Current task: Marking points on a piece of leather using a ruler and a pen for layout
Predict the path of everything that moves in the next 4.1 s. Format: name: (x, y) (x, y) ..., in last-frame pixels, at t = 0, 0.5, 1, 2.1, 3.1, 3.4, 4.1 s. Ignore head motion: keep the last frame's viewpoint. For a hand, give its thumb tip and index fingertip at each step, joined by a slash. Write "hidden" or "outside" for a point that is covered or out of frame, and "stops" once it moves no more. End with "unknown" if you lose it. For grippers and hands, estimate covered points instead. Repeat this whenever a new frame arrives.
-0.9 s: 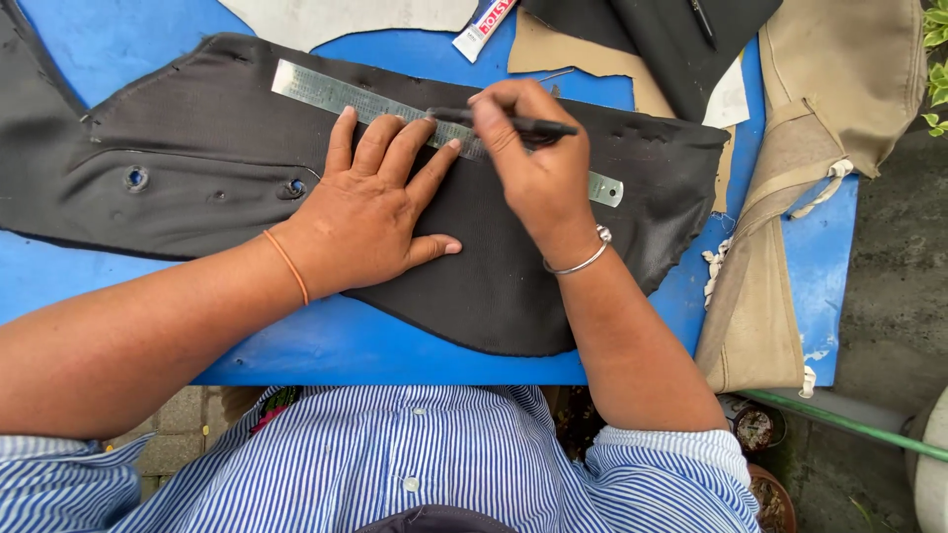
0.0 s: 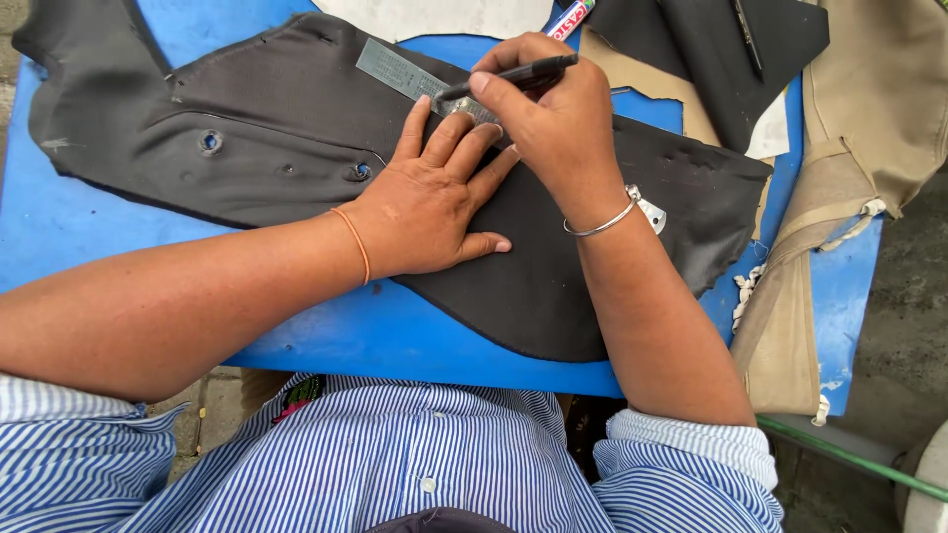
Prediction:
black pen: (507, 78) (529, 76) (539, 77) (583, 90) (593, 74) (545, 100) (641, 94)
right hand: (481, 82)/(479, 83) (505, 71)/(505, 73) (515, 73)/(513, 79) (559, 103)/(557, 99) (561, 81)/(560, 74) (523, 107)/(521, 105) (608, 120)/(603, 124)

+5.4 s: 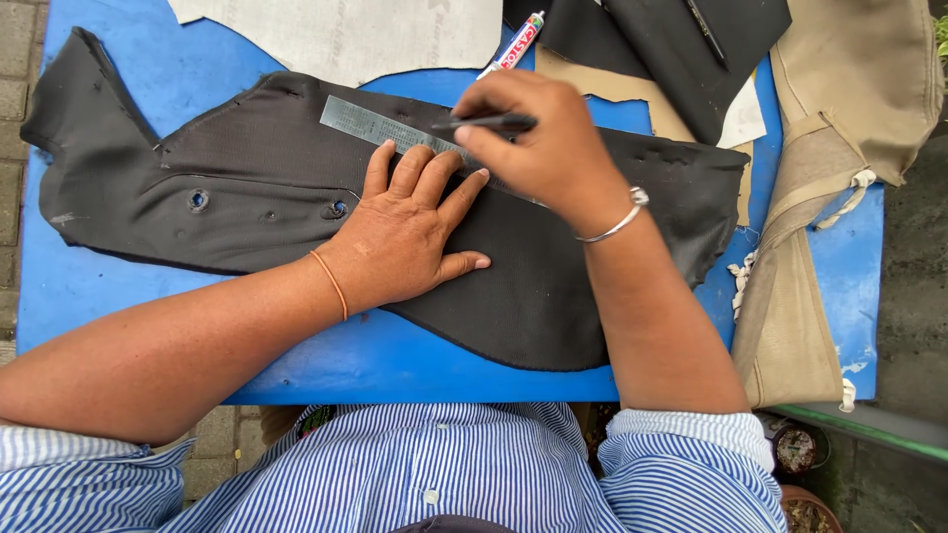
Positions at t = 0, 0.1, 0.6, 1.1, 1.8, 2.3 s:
black pen: (486, 124) (476, 137) (589, 131) (509, 133) (484, 137) (571, 118)
right hand: (469, 132)/(460, 124) (462, 145)/(454, 135) (577, 149)/(572, 157) (491, 145)/(486, 138) (468, 145)/(460, 136) (545, 145)/(538, 148)

